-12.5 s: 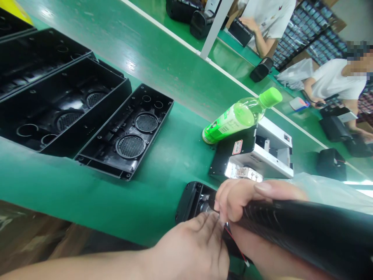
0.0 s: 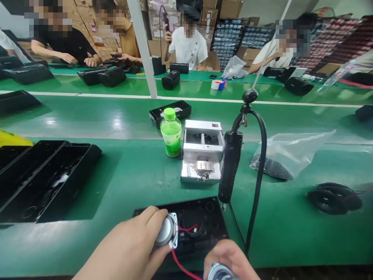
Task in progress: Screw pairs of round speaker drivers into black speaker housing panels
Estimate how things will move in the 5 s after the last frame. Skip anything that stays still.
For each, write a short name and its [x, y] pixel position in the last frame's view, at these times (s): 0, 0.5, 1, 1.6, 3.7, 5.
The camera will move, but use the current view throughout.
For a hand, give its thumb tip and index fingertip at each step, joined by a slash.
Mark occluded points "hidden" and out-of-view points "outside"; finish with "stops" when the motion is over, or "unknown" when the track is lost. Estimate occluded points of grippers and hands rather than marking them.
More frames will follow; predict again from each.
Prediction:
black electric screwdriver: [230, 166] [230, 166] [230, 166] [230, 166] [242, 144] [257, 187]
black speaker housing panel: [184, 229] [184, 227] [185, 225] [181, 228] [180, 223] [179, 224]
round speaker driver with red wire: [166, 230] [168, 229] [170, 227] [172, 226] [164, 218] hidden
round speaker driver with red wire: hidden hidden [233, 260] [195, 222] [193, 217] [198, 219]
left hand: [158, 241]/[169, 219] [157, 240]/[170, 220] [176, 224]/[189, 217] [162, 234]/[170, 236] [144, 239]/[172, 201] [190, 227]/[198, 213]

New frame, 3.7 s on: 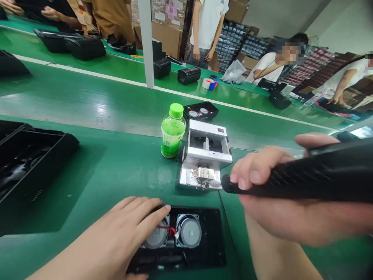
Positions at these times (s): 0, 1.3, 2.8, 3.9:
black electric screwdriver: [309, 176] [310, 230] [262, 209] [286, 196]
round speaker driver with red wire: [156, 232] hidden hidden [149, 219]
left hand: [129, 258]/[168, 212] [184, 240]/[193, 223] [185, 238]/[191, 233] [186, 243]/[188, 244]
right hand: outside/[290, 139] [354, 225]/[319, 193] [309, 230]/[239, 192] unknown

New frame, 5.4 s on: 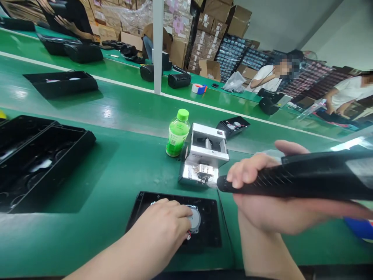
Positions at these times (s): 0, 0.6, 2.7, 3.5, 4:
black electric screwdriver: [303, 176] [263, 148] [291, 244] [263, 234] [252, 247]
left hand: [187, 229]/[189, 234] [191, 231]/[192, 234] [188, 227]/[196, 217] stops
right hand: outside/[280, 144] [312, 158]/[238, 133] [307, 225]/[298, 212] [266, 237]/[265, 228] [243, 230]/[241, 229]

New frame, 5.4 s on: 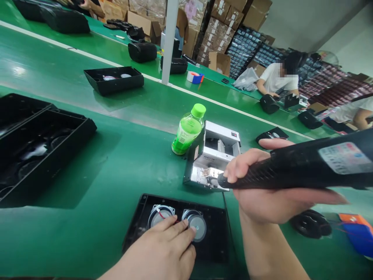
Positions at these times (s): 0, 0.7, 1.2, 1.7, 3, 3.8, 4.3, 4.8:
black electric screwdriver: [303, 166] [257, 193] [229, 210] [228, 211] [306, 198] [284, 140] [273, 160] outside
round speaker driver with red wire: [162, 219] [162, 219] [162, 219] [162, 219] [162, 219] [163, 215] [161, 217] [166, 228]
left hand: [193, 252]/[193, 249] [191, 257]/[194, 249] [191, 254]/[194, 248] [190, 256]/[194, 246] [188, 247]/[188, 248] [167, 242]/[179, 246] [166, 244]/[176, 254] [169, 225]/[175, 232]

